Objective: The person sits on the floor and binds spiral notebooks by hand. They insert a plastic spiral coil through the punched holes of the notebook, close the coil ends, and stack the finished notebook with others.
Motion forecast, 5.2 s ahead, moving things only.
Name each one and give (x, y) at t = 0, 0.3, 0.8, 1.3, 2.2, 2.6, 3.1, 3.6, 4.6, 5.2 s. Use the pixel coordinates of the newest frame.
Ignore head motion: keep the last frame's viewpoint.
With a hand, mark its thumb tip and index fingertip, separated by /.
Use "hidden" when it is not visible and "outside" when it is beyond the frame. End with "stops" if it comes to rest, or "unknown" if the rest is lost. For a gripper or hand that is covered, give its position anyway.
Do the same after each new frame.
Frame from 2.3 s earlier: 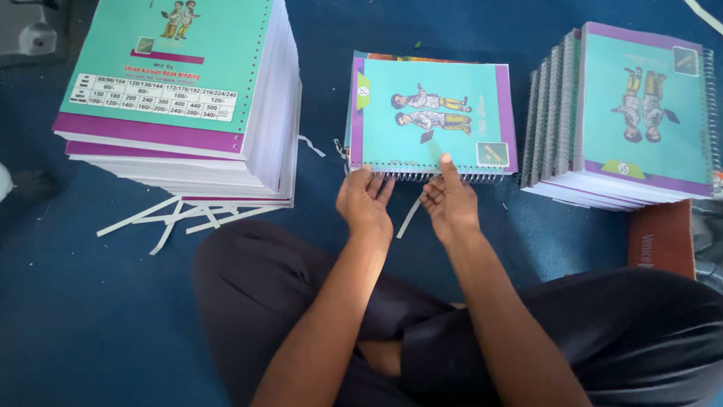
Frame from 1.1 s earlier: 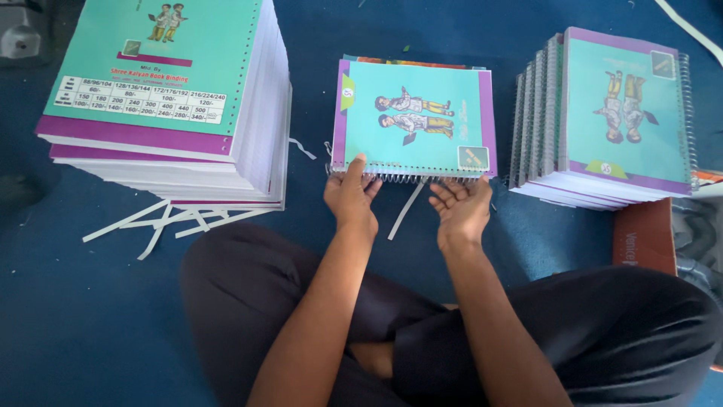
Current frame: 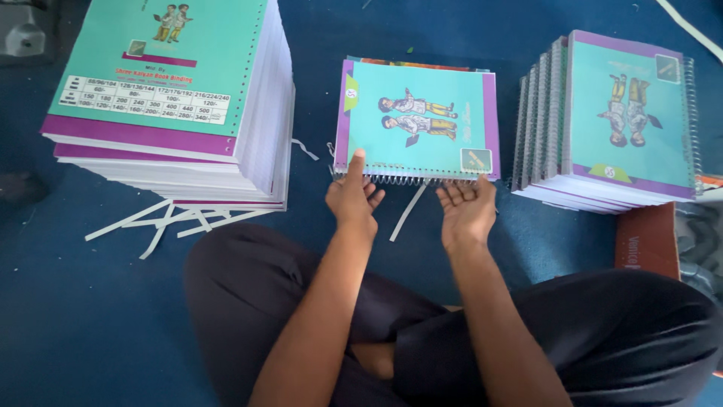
left hand: (361, 154)/(363, 171) (381, 170)/(375, 163) (378, 159)/(380, 160) (376, 160)/(377, 173) (355, 166)/(360, 161) (354, 154)/(359, 172) (393, 165)/(385, 172) (366, 161)/(368, 161) (352, 166)/(356, 161) (355, 155)/(356, 173)
right hand: (489, 174)/(468, 171) (495, 165)/(462, 175) (441, 167)/(440, 172) (417, 177)/(419, 169) (443, 163)/(439, 172) (445, 174)/(440, 167) (456, 166)/(445, 174) (463, 163)/(453, 176) (500, 173)/(478, 174) (494, 170)/(473, 168)

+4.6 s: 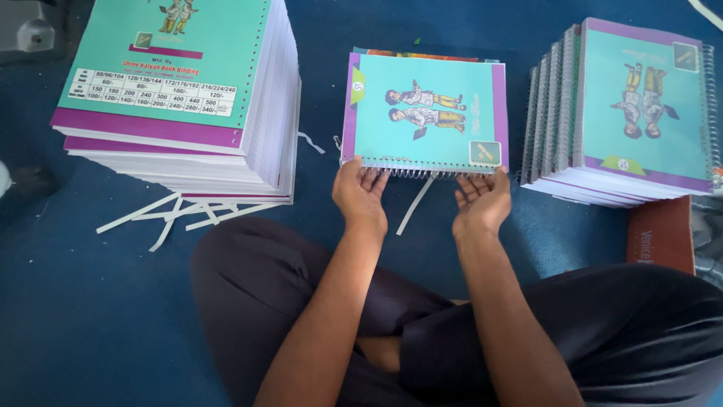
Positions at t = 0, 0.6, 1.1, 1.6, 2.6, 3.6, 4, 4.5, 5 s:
left hand: (355, 161)/(359, 156) (358, 149)/(359, 167) (364, 152)/(358, 171) (398, 164)/(387, 159) (365, 149)/(361, 170) (364, 161)/(363, 155) (369, 151)/(368, 173) (370, 153)/(372, 166) (369, 154)/(374, 162)
right hand: (506, 167)/(484, 168) (500, 164)/(478, 162) (450, 165)/(442, 164) (438, 155)/(428, 176) (435, 169)/(438, 159) (457, 154)/(446, 165) (478, 164)/(461, 164) (505, 167)/(478, 168) (509, 170)/(485, 167)

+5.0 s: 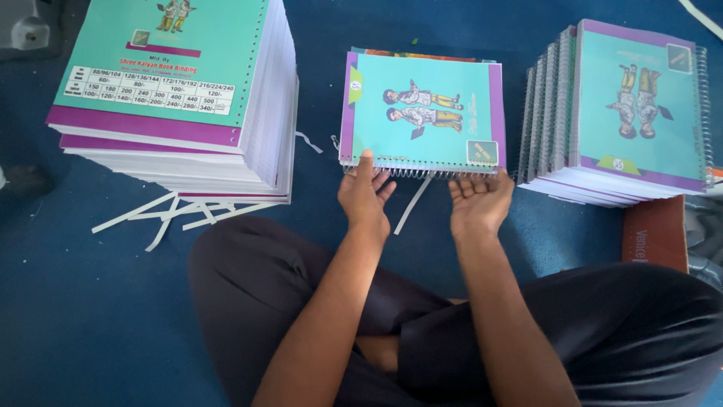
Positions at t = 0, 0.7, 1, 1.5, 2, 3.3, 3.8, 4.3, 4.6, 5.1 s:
teal and purple spiral notebook: (424, 113) (424, 113) (425, 114) (424, 114) (423, 113) (424, 112) (422, 109) (431, 100) (452, 116) (452, 152)
left hand: (367, 154)/(372, 162) (350, 163)/(354, 156) (353, 159)/(360, 159) (371, 156)/(375, 156) (383, 152)/(387, 161) (397, 153)/(396, 161) (352, 144)/(326, 137) (365, 132)/(348, 98) (361, 129)/(340, 105) (367, 135)/(351, 119)
right hand: (506, 170)/(483, 167) (508, 163)/(484, 167) (510, 157)/(487, 165) (491, 155)/(474, 167) (460, 157)/(452, 166) (450, 157)/(443, 171) (514, 163)/(529, 144) (510, 142)/(530, 121) (541, 135)/(573, 116) (545, 144)/(565, 126)

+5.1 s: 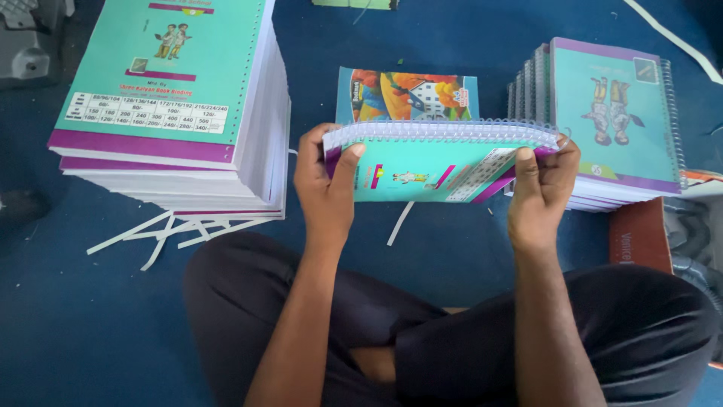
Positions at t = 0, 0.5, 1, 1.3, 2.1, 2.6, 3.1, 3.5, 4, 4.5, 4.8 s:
teal and purple spiral notebook: (438, 162) (416, 166) (422, 162) (417, 168) (408, 160) stops
left hand: (357, 147)/(342, 133) (357, 158)/(340, 139) (358, 161)/(341, 141) (358, 159)/(340, 137) (495, 157)/(513, 116) (497, 157)/(497, 140) (509, 150)/(507, 142) (510, 146)/(508, 137) (509, 144)/(510, 131) (509, 148)/(516, 137) (511, 141)/(516, 134)
right hand: (526, 152)/(544, 134) (476, 179)/(487, 153) (470, 166)/(487, 150) (466, 174)/(476, 160) (494, 164)/(507, 138) (522, 159)/(517, 151) (517, 146)/(509, 147) (515, 150)/(507, 146) (515, 150)/(507, 145) (517, 154)/(514, 150) (515, 152)/(513, 143)

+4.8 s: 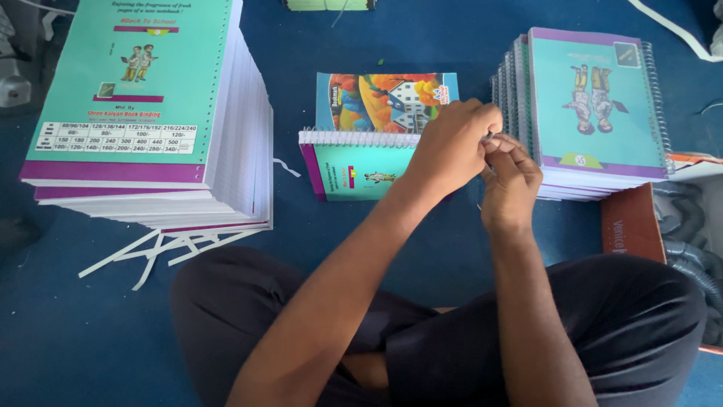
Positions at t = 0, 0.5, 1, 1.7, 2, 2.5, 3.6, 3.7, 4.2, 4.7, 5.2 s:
teal and purple spiral notebook: (389, 164) (388, 164) (388, 164) (389, 163) (388, 164) (387, 164) (392, 163) (393, 162) (401, 169) (427, 135) (425, 145)
left hand: (487, 137)/(490, 130) (478, 148)/(489, 140) (483, 150)/(482, 146) (482, 140)/(483, 137) (483, 142)/(484, 130) (474, 145)/(477, 130) (424, 139)/(437, 118) (403, 136)/(411, 123) (404, 149)/(416, 124) (450, 92)/(447, 38) (435, 96)/(437, 90)
right hand: (493, 147)/(491, 138) (498, 144)/(490, 135) (500, 136)/(490, 134) (502, 137)/(490, 136) (502, 135)/(492, 134) (500, 131)/(493, 138) (464, 151)/(466, 134) (465, 154)/(467, 137) (470, 152)/(484, 128) (465, 151)/(449, 159) (432, 165)/(410, 168)

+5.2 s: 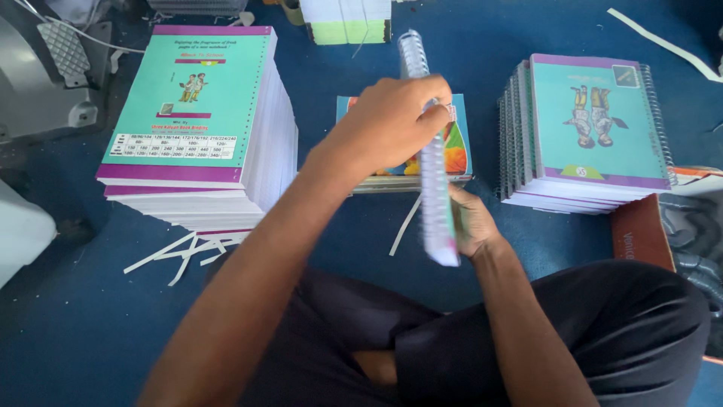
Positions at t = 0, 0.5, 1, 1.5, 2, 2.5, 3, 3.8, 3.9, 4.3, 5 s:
teal and purple spiral notebook: (435, 156) (440, 178) (405, 189) (408, 185) (403, 185) stops
left hand: (440, 110)/(443, 105) (410, 149)/(426, 131) (396, 175)/(389, 160) (397, 176)/(390, 161) (447, 181)/(442, 155) (480, 166)/(475, 155) (486, 171)/(482, 157) (487, 173)/(485, 161) (486, 171)/(484, 160) (485, 168)/(483, 155) (483, 167)/(488, 150)
right hand: (443, 175)/(424, 179) (454, 179)/(420, 195) (510, 176)/(482, 160) (471, 182)/(478, 153) (471, 181)/(476, 154) (494, 172)/(492, 161) (504, 165)/(493, 163) (502, 168)/(494, 171) (499, 170)/(493, 170) (497, 167)/(488, 163) (500, 162)/(495, 162)

